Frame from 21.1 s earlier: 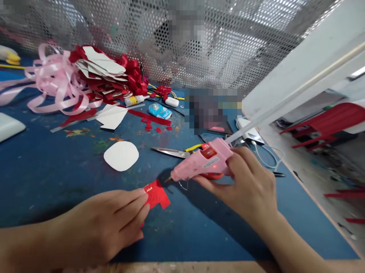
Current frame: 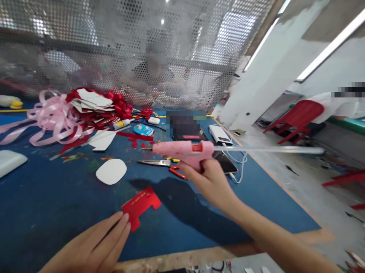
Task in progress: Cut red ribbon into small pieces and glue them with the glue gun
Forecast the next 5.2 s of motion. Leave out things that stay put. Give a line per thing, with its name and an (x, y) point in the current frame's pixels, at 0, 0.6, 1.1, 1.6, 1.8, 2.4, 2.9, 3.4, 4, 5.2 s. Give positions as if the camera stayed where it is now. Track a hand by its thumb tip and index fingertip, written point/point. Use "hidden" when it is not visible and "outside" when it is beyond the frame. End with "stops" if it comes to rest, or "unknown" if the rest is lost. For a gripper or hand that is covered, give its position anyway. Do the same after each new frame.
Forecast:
pink hot glue gun: (187, 152) (168, 196) (150, 194) (151, 196) (153, 197) (153, 204) (150, 208) (159, 202) (153, 198) (156, 201)
left hand: (127, 259)/(131, 229) (129, 260)/(133, 234) (120, 245)/(132, 224) (128, 262)/(132, 226) (129, 261)/(132, 225) (127, 257)/(132, 222) (126, 255)/(133, 223) (125, 262)/(132, 225) stops
right hand: (177, 164)/(184, 172) (171, 189)/(174, 199) (155, 185)/(159, 197) (153, 187)/(163, 199) (158, 188)/(165, 201) (161, 192)/(163, 206) (160, 196)/(162, 212) (167, 191)/(170, 206) (161, 188)/(165, 202) (165, 190)/(169, 207)

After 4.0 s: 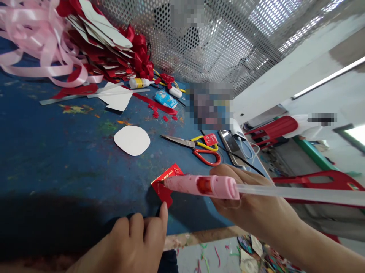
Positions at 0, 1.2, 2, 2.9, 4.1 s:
pink hot glue gun: (201, 186) (209, 191) (201, 186) (206, 191) (205, 197)
left hand: (157, 237)/(165, 207) (159, 240)/(164, 208) (153, 225)/(161, 208) (163, 243)/(162, 211) (162, 242)/(163, 210)
right hand: (222, 180)/(215, 193) (231, 184)/(227, 202) (221, 180)/(217, 193) (230, 185)/(228, 204) (229, 190)/(225, 206)

